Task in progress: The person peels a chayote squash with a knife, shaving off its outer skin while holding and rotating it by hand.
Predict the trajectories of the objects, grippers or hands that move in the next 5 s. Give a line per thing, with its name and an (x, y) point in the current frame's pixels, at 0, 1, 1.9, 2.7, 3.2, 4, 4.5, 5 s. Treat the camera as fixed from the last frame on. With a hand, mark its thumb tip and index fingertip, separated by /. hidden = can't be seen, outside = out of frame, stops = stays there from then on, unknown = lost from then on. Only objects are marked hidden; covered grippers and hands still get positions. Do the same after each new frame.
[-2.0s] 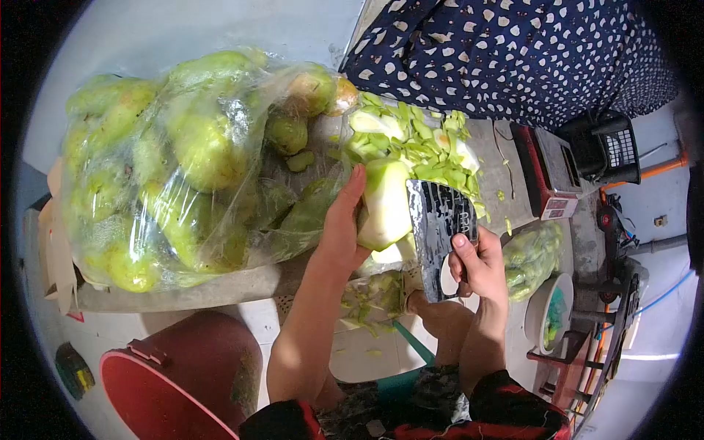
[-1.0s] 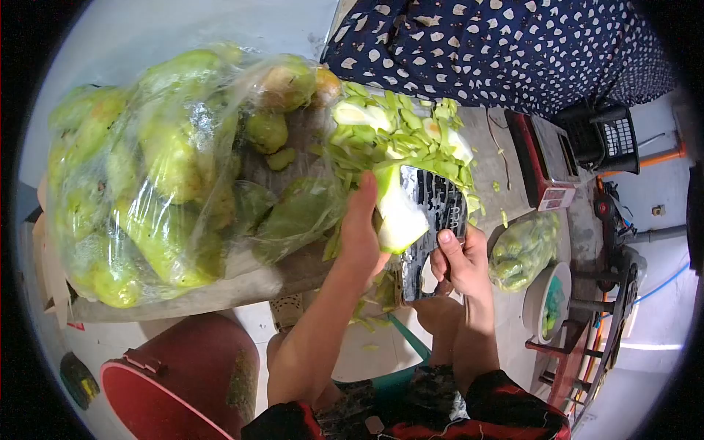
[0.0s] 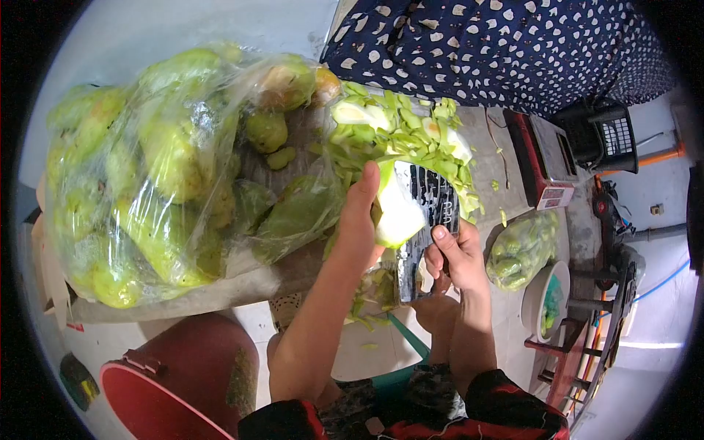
black patterned cleaver: (430, 218) (376, 256) (387, 243) (406, 224) (455, 164) (494, 147) (527, 150) (523, 149)
peeled pale chayote: (397, 206) (341, 189) (373, 198) (366, 183) (353, 173) (296, 200) (180, 413) hidden
left hand: (362, 163)/(404, 167) (282, 193)/(341, 147) (331, 204)/(376, 164) (307, 165)/(376, 150) (304, 143)/(364, 136) (264, 179)/(292, 150) (175, 405)/(182, 401) (170, 371)/(150, 351)
right hand: (439, 227)/(437, 239) (388, 291)/(397, 269) (398, 271)/(406, 265) (416, 243)/(427, 248) (450, 190)/(461, 204) (490, 177)/(496, 185) (523, 165)/(528, 183) (518, 165)/(525, 186)

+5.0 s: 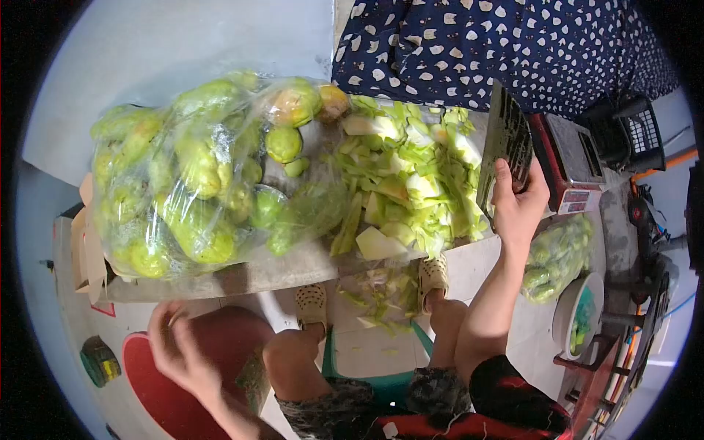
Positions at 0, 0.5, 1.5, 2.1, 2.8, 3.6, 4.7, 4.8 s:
black patterned cleaver: (506, 143) (499, 140) (495, 172) (371, 242) (382, 203) (407, 194) (409, 189) (385, 216)
large green chayote: (308, 217) (319, 206) (370, 156) (361, 174) (350, 181) (356, 187) (355, 174) (357, 172)
left hand: (177, 319)/(166, 304) (327, 224)/(315, 183) (386, 168)/(382, 141) (364, 202)/(342, 151) (354, 210)/(340, 149) (358, 208)/(356, 161) (371, 209)/(349, 146) (375, 200)/(341, 142)
right hand: (502, 160)/(513, 181) (495, 161)/(508, 185) (490, 185)/(506, 187) (389, 265)/(408, 245) (384, 207)/(412, 223) (419, 215)/(438, 215) (411, 197)/(441, 213) (405, 234)/(423, 227)

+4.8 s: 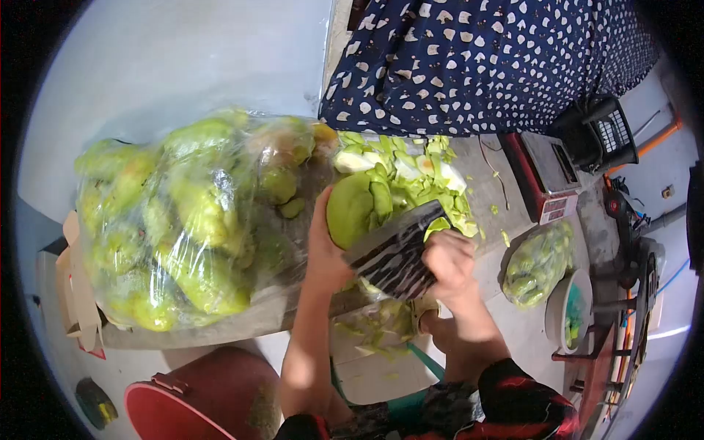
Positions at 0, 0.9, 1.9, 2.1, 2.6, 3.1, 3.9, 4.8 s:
black patterned cleaver: (397, 254) (421, 210) (404, 238) (403, 245) (430, 199) (440, 195) (373, 257) (388, 247)
large green chayote: (357, 211) (379, 226) (374, 216) (383, 212) (368, 226) (341, 223) (340, 210) (346, 219)
left hand: (386, 241)/(346, 185) (398, 264)/(366, 197) (381, 248)/(360, 194) (386, 249)/(367, 191) (371, 251)/(353, 192) (309, 206)/(338, 192) (327, 200)/(328, 187) (335, 206)/(329, 187)
right hand: (417, 269)/(434, 261) (433, 224)/(444, 229) (417, 258)/(441, 248) (415, 266)/(439, 256) (441, 213)/(449, 210) (443, 217)/(457, 225) (395, 272)/(406, 269) (404, 263)/(422, 261)

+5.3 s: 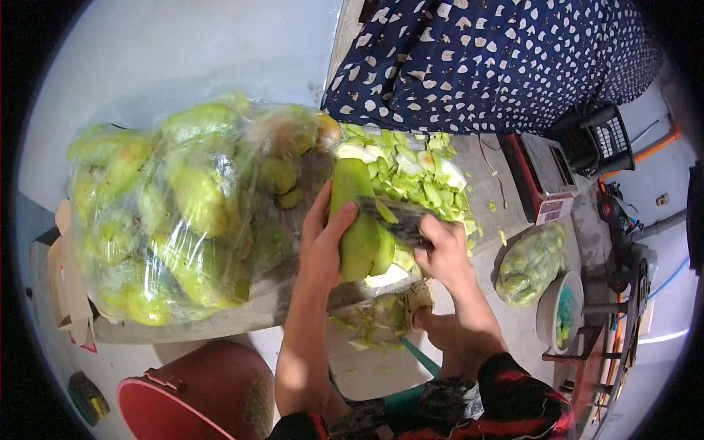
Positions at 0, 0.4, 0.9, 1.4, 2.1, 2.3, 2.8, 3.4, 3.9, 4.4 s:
black patterned cleaver: (398, 220) (395, 232) (396, 237) (394, 233) (405, 206) (396, 222) (411, 199) (388, 266) (391, 242) (398, 228)
large green chayote: (359, 220) (359, 219) (356, 217) (357, 218) (374, 226) (369, 226) (376, 233) (349, 207) (340, 209) (361, 219)
left hand: (350, 204)/(341, 181) (352, 205)/(343, 179) (348, 204)/(339, 178) (344, 204)/(338, 178) (363, 210)/(358, 183) (355, 207)/(352, 183) (366, 216)/(371, 196) (322, 192)/(336, 177) (311, 194)/(331, 183) (343, 205)/(359, 181)
right hand: (414, 240)/(430, 241) (411, 250)/(429, 250) (404, 248)/(424, 248) (399, 243)/(417, 245) (415, 232)/(423, 223) (411, 240)/(419, 231) (421, 223)/(428, 214) (411, 291)/(429, 274) (401, 261)/(423, 254) (413, 252)/(425, 245)

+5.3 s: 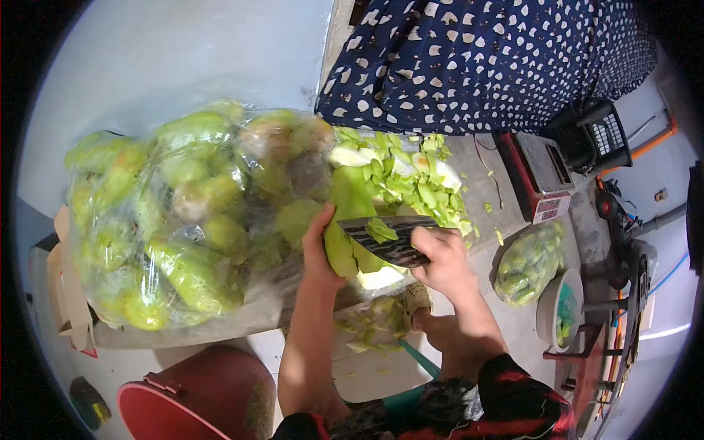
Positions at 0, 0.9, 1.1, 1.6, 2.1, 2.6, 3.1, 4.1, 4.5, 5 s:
black patterned cleaver: (389, 239) (389, 236) (394, 215) (429, 185) (376, 267) (384, 244) (386, 250) (388, 230) stops
large green chayote: (354, 218) (355, 221) (366, 228) (361, 221) (336, 214) (332, 214) (340, 215) (350, 224) (355, 226) (361, 227)
left hand: (325, 206)/(348, 197) (332, 211)/(351, 188) (347, 212)/(361, 191) (329, 203)/(353, 194) (303, 200)/(336, 189) (303, 202)/(329, 191) (307, 207)/(332, 192) (330, 218)/(346, 189) (331, 214)/(351, 195) (344, 220)/(357, 190)
right hand: (413, 262)/(422, 246) (400, 255)/(415, 248) (412, 238)/(419, 231) (433, 213)/(442, 213) (396, 286)/(414, 274) (397, 263)/(412, 257) (391, 265)/(415, 261) (405, 256)/(416, 249) (399, 242)/(411, 240) (401, 245)/(410, 240)

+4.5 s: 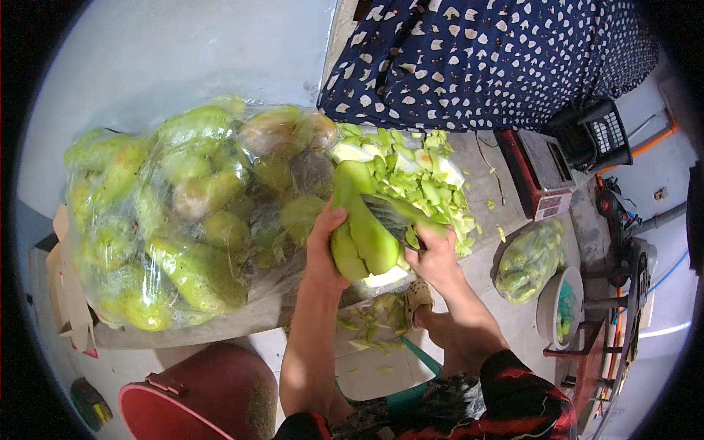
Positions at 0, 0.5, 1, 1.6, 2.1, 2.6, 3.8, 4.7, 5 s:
black patterned cleaver: (394, 219) (395, 222) (398, 226) (430, 192) (439, 182) (392, 252) (401, 232) (437, 177) (436, 184)
large green chayote: (361, 222) (367, 223) (367, 224) (386, 230) (355, 216) (345, 205) (353, 216) (369, 221) (350, 212)
left hand: (337, 211)/(356, 192) (351, 216)/(363, 186) (349, 217)/(365, 186) (357, 220)/(381, 198) (315, 205)/(345, 190) (319, 202)/(326, 178) (327, 218)/(342, 181) (331, 213)/(365, 190) (309, 202)/(340, 184)
right hand: (404, 239)/(417, 236) (407, 242)/(416, 237) (411, 246)/(426, 243) (431, 212)/(440, 215) (434, 202)/(431, 203) (404, 266)/(425, 260) (411, 251)/(430, 249) (439, 204)/(450, 209) (440, 205)/(450, 211)

